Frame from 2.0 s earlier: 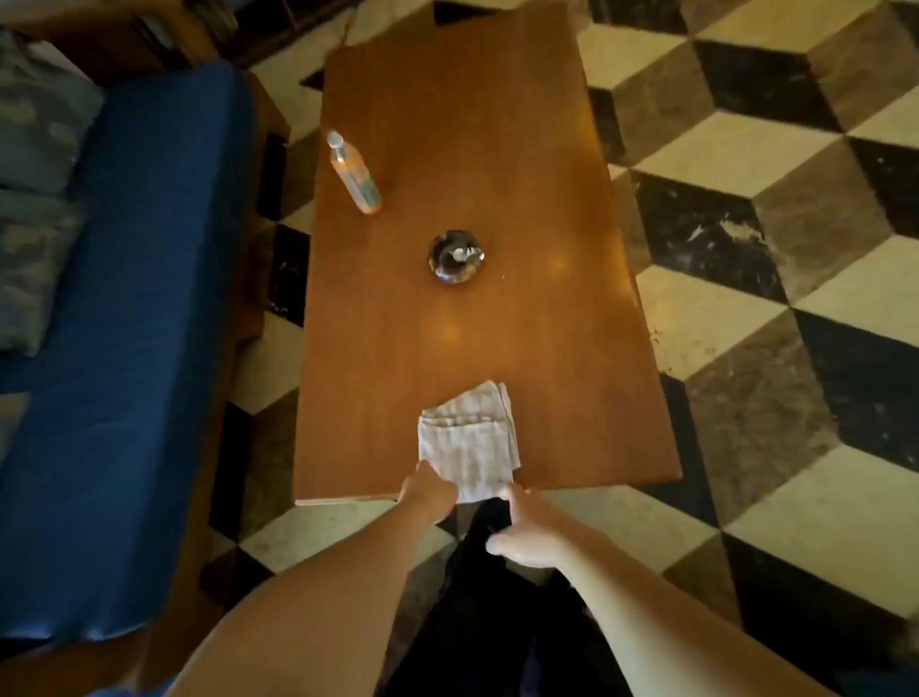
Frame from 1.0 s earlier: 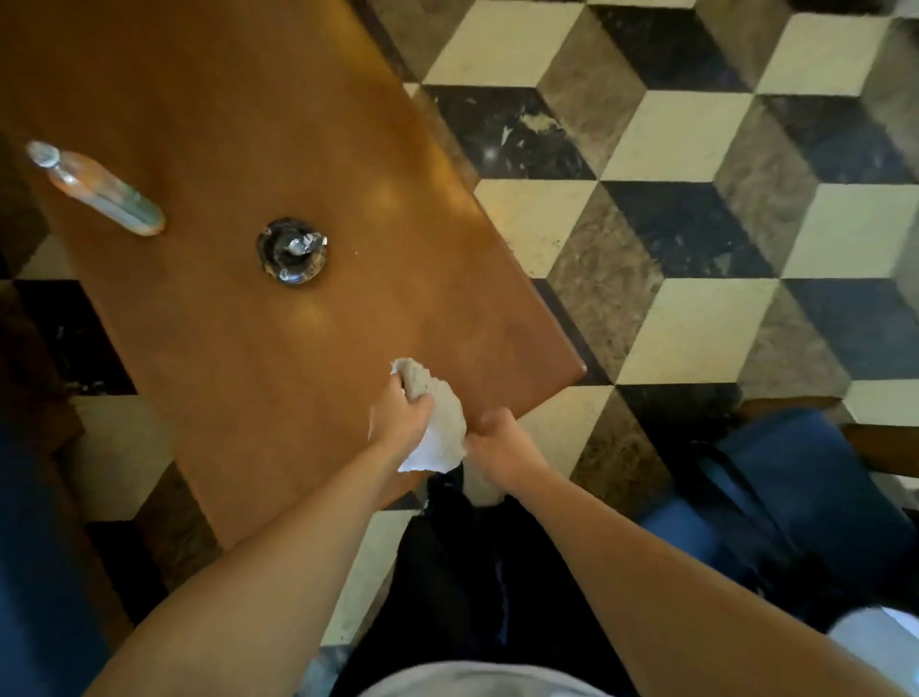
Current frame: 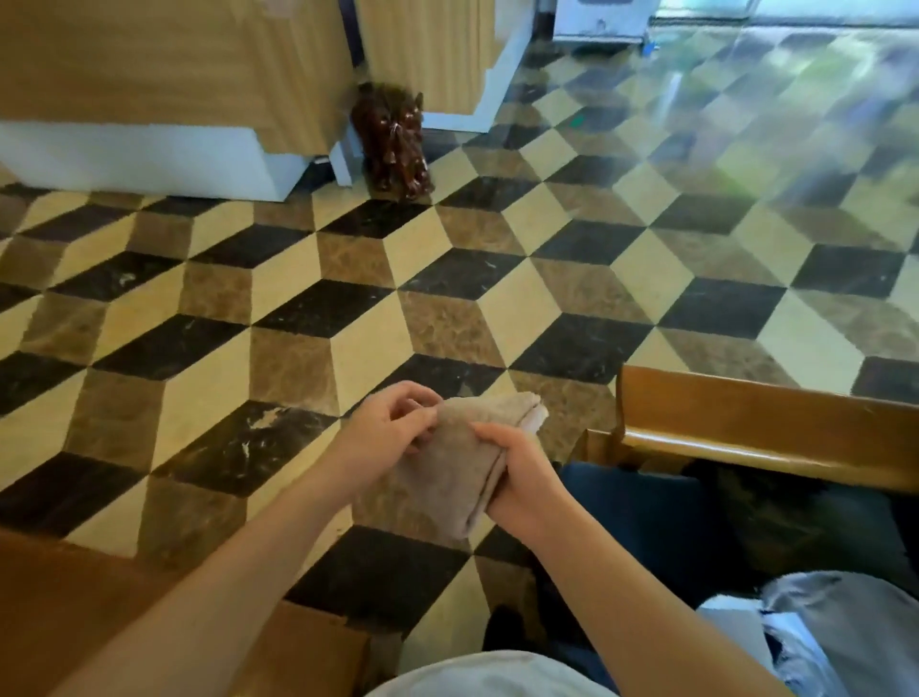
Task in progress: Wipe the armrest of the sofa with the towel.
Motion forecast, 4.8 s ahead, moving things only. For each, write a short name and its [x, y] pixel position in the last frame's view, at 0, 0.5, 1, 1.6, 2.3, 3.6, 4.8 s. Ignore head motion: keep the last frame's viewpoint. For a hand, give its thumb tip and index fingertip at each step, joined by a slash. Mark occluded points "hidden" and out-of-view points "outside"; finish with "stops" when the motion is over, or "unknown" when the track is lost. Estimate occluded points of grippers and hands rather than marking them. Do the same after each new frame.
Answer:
light grey towel: [462, 457] [649, 400] [665, 348] [806, 283] [797, 383] [673, 407] [651, 401]
left hand: [437, 408]/[442, 398] [616, 368]/[603, 375] [651, 319]/[649, 330] [807, 271]/[814, 274] [796, 371]/[795, 384] [792, 380]/[812, 437] [766, 386]/[807, 423]
right hand: [463, 431]/[469, 439] [677, 388]/[671, 389] [680, 349]/[672, 360] [808, 302]/[800, 306] [796, 392]/[792, 392] [690, 405]/[671, 424] [672, 398]/[640, 406]

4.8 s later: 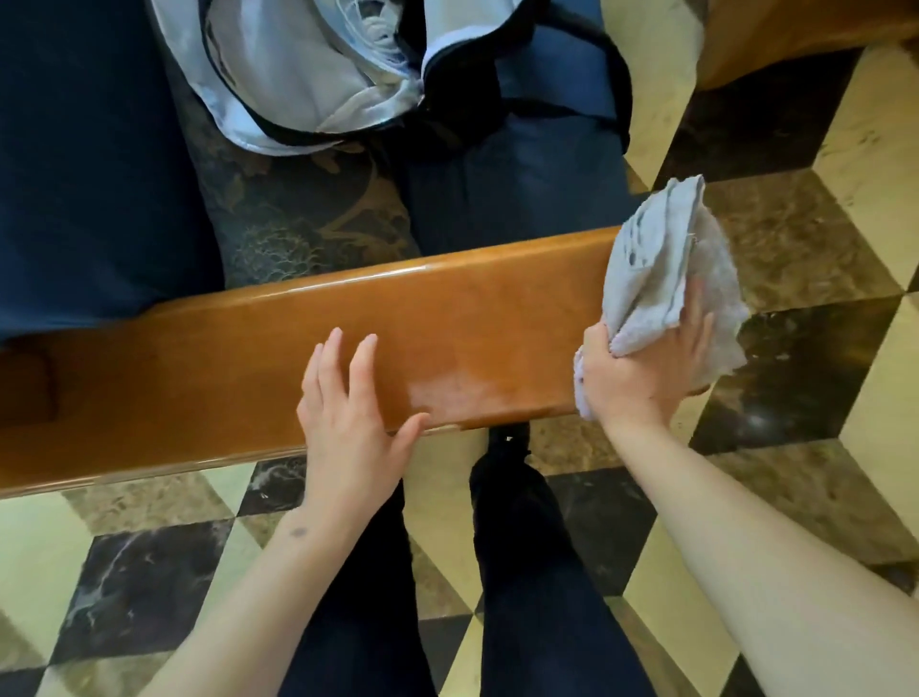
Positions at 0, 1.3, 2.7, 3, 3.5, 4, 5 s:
light grey towel: [666, 285] [193, 344] [619, 302] [625, 315] [268, 346] [121, 400] [627, 266]
left hand: [426, 416]/[368, 336] [58, 413]/[48, 386] [530, 373]/[525, 347] [408, 417]/[392, 384] [159, 452]/[118, 419] [61, 498]/[12, 462] [657, 313]/[656, 290]
right hand: [608, 323]/[677, 275] [154, 421]/[174, 339] [591, 374]/[598, 304] [557, 338]/[621, 307] [218, 424]/[262, 343] [126, 486]/[84, 439] [596, 336]/[610, 274]

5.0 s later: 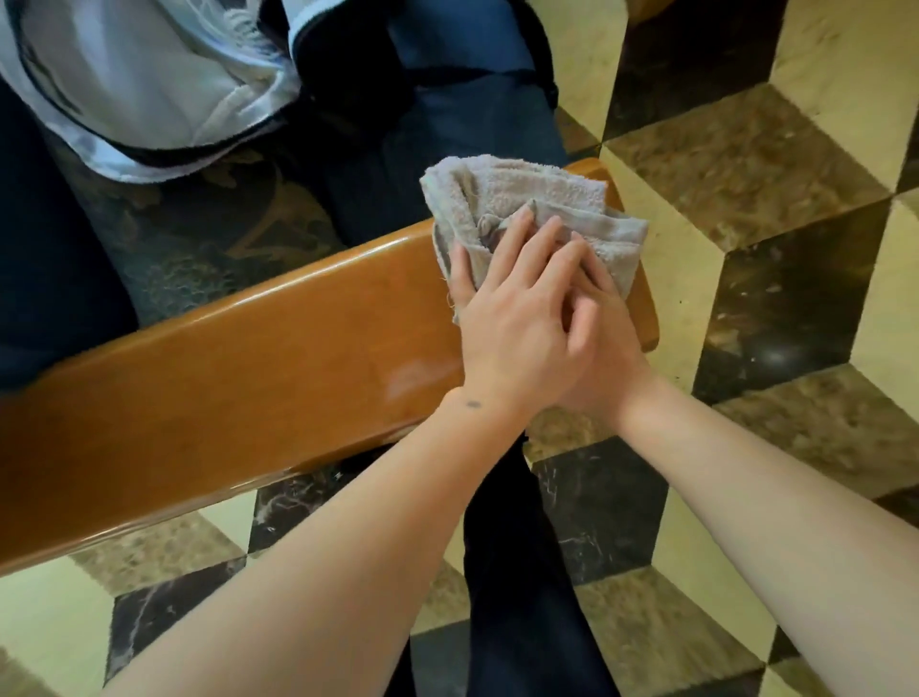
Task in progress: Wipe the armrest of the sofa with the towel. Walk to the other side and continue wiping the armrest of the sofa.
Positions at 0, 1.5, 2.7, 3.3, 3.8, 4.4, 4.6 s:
light grey towel: [531, 223] [125, 402] [505, 286] [6, 562] outside outside outside
left hand: [570, 269]/[573, 244] [147, 490]/[105, 465] [451, 348]/[452, 283] outside/[1, 583] outside outside outside
right hand: [517, 308]/[517, 237] [175, 483]/[121, 445] [443, 359]/[481, 297] outside/[5, 616] outside outside outside

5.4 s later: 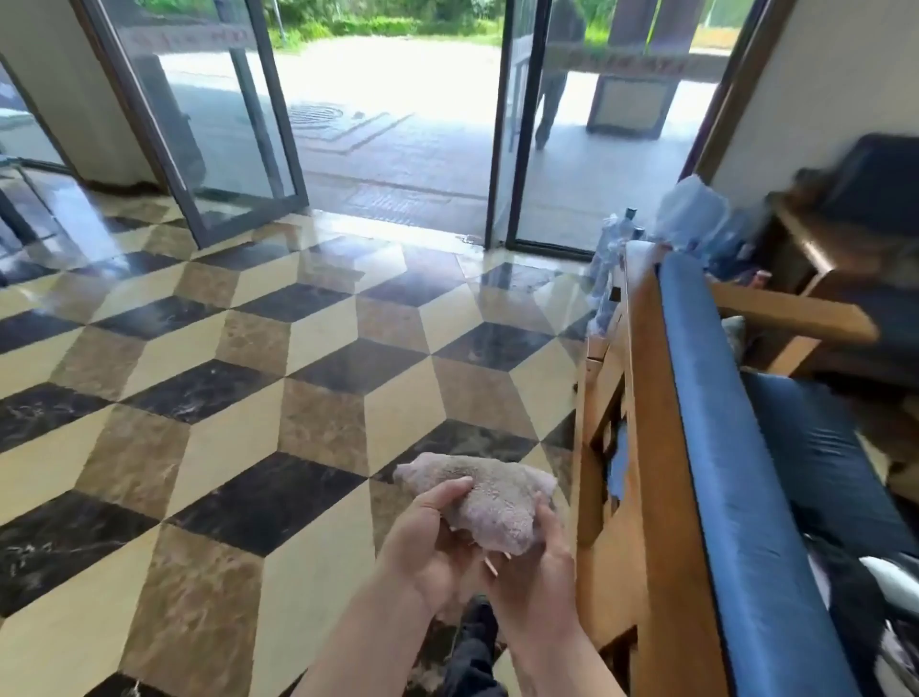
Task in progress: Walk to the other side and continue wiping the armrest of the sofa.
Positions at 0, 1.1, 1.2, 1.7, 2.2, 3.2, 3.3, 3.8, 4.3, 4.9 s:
light grey towel: [484, 497] [503, 206] [505, 204] [545, 192] [615, 184] [690, 242] [694, 250] [692, 259] [698, 281] [753, 303]
left hand: [476, 487]/[488, 494] [493, 203]/[495, 207] [489, 205]/[490, 212] [522, 184]/[524, 191] [600, 179]/[601, 188] [685, 230]/[681, 232] [689, 237]/[682, 241] [690, 251]/[693, 244] [724, 273]/[720, 267] [767, 280]/[787, 303]
right hand: [528, 497]/[492, 488] [519, 194]/[507, 207] [520, 192]/[512, 205] [558, 188]/[551, 188] [626, 182]/[621, 183] [694, 243]/[691, 249] [694, 249]/[692, 258] [698, 253]/[693, 266] [712, 281]/[696, 290] [754, 291]/[770, 300]

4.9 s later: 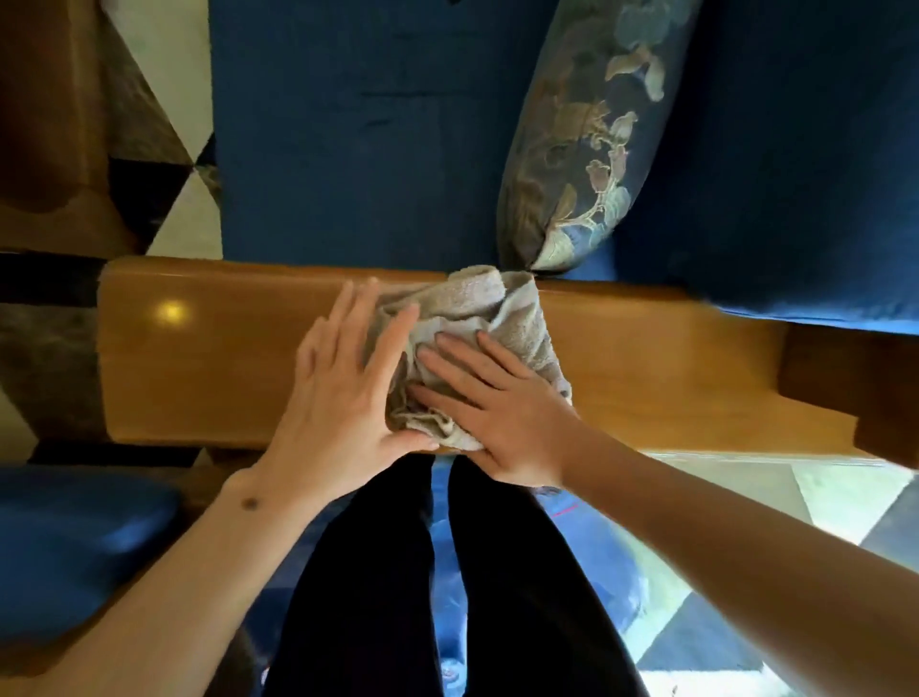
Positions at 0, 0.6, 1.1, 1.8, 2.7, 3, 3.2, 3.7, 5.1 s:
light grey towel: [474, 352] [635, 343] [713, 367] [566, 372] [234, 364] [480, 355] [697, 353] [717, 373] [415, 370]
left hand: [445, 433]/[408, 303] [640, 428]/[660, 333] [642, 407]/[648, 312] [261, 455]/[161, 318] [209, 436]/[66, 331] [319, 448]/[251, 333] [401, 427]/[355, 345] [375, 402]/[356, 348] [343, 434]/[314, 378]
right hand: [452, 427]/[420, 375] [620, 418]/[602, 377] [677, 406]/[708, 356] [492, 386]/[550, 359] [250, 444]/[202, 397] [478, 436]/[468, 374] [656, 410]/[679, 358] [677, 403]/[719, 371] [442, 434]/[408, 390]

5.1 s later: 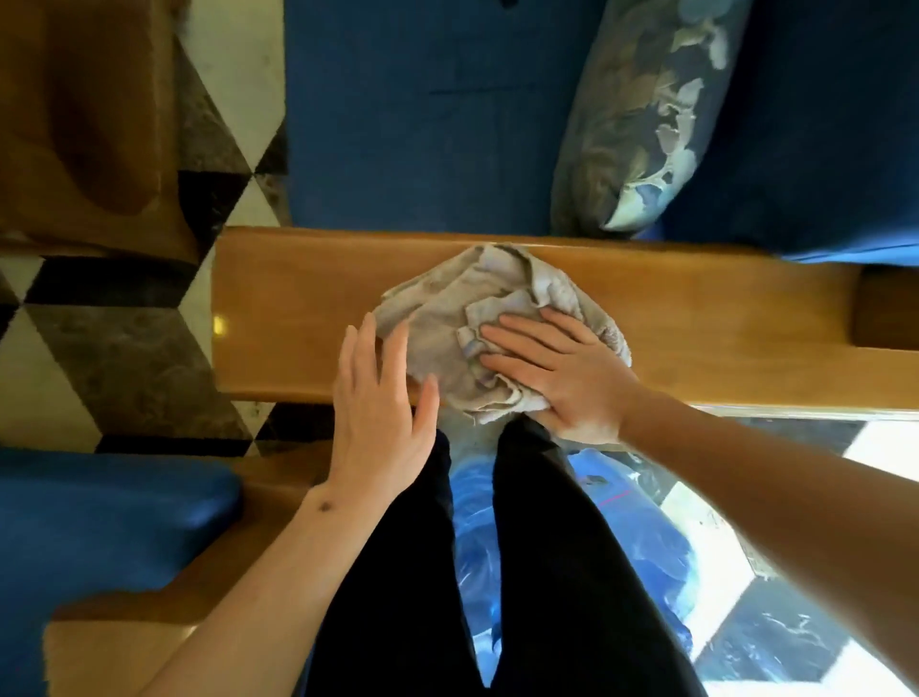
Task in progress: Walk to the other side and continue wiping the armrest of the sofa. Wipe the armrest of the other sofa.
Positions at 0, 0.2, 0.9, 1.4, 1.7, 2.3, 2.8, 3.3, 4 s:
light grey towel: [491, 328] [613, 325] [699, 327] outside outside outside outside outside outside
left hand: [431, 383]/[402, 331] [540, 380]/[522, 324] [587, 400]/[563, 360] outside outside outside outside outside outside
right hand: [517, 390]/[486, 346] [623, 389]/[604, 342] [638, 357]/[665, 326] outside outside outside outside outside outside

